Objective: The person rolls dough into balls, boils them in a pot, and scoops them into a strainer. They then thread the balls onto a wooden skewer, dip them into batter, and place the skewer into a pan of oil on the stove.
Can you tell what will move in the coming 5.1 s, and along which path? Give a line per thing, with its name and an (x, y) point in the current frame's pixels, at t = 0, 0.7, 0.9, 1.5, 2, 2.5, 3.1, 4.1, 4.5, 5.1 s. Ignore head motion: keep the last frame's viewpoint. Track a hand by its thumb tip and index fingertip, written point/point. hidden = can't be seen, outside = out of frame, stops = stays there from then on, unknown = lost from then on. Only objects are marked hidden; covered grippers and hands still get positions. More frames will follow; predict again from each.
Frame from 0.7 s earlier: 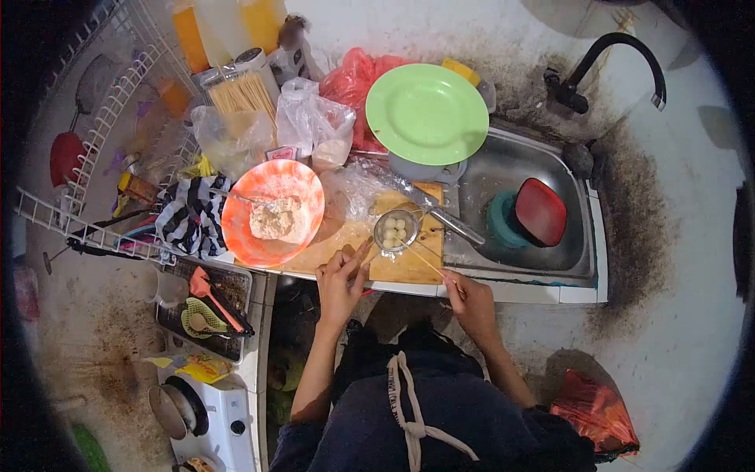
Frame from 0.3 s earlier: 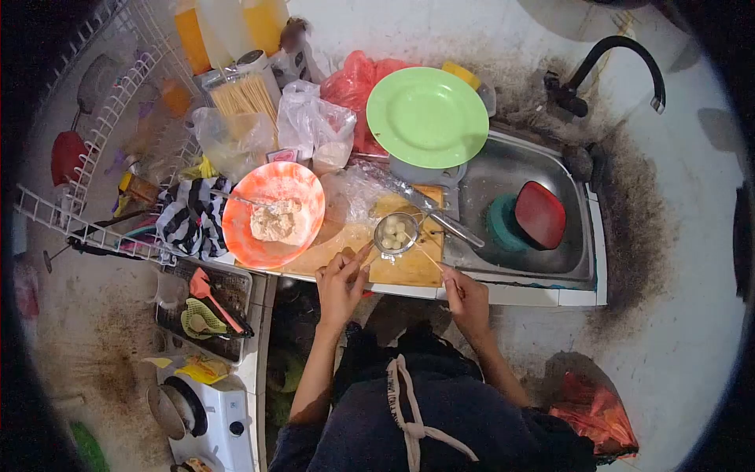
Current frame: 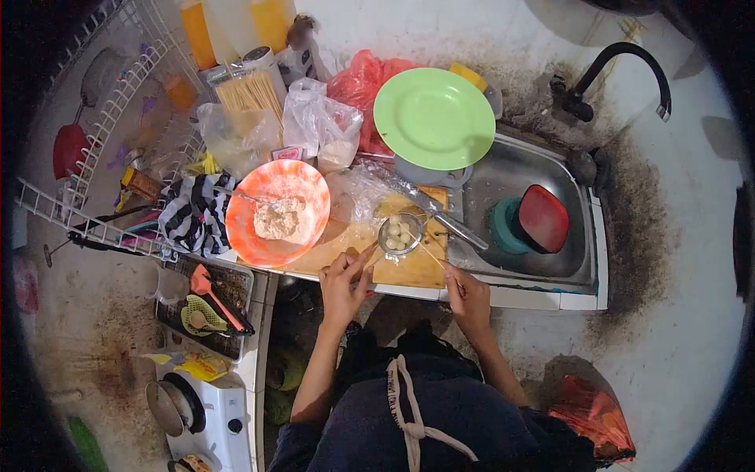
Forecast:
wooden skewer: (432, 255) (426, 248) (424, 245) (428, 237) (426, 232) (425, 229) (418, 232) (424, 235) (424, 235) (416, 237)
right hand: (450, 277)/(445, 263) (446, 269)/(440, 255) (441, 264)/(436, 250) (454, 266)/(450, 253) (452, 261)/(444, 247) (450, 255)/(443, 241) (443, 259)/(438, 245) (448, 262)/(442, 242) (444, 259)/(439, 243) (446, 268)/(440, 252)

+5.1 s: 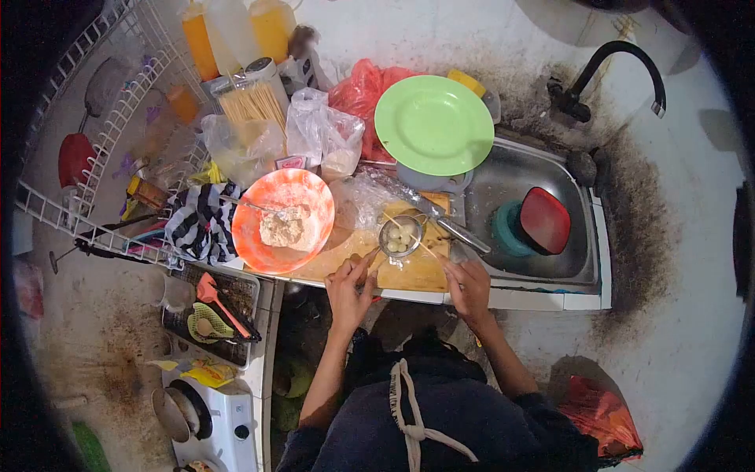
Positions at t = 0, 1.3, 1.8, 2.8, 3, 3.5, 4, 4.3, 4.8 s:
wooden skewer: (419, 242) (432, 259) (432, 255) (437, 246) (444, 245) (449, 241) (448, 239) (446, 238) (451, 253)
right hand: (449, 271)/(442, 256) (456, 277)/(451, 269) (455, 270)/(449, 262) (466, 270)/(460, 257) (474, 273)/(470, 259) (479, 266)/(474, 255) (471, 258)/(470, 252) (467, 255)/(465, 248) (478, 275)/(474, 263)

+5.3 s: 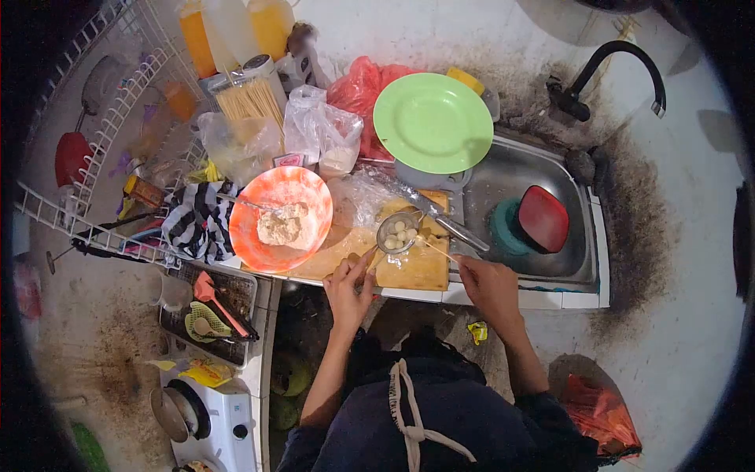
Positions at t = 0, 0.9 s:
wooden skewer: (438, 249) (454, 241)
right hand: (462, 269)/(461, 262) (483, 266)/(480, 254)

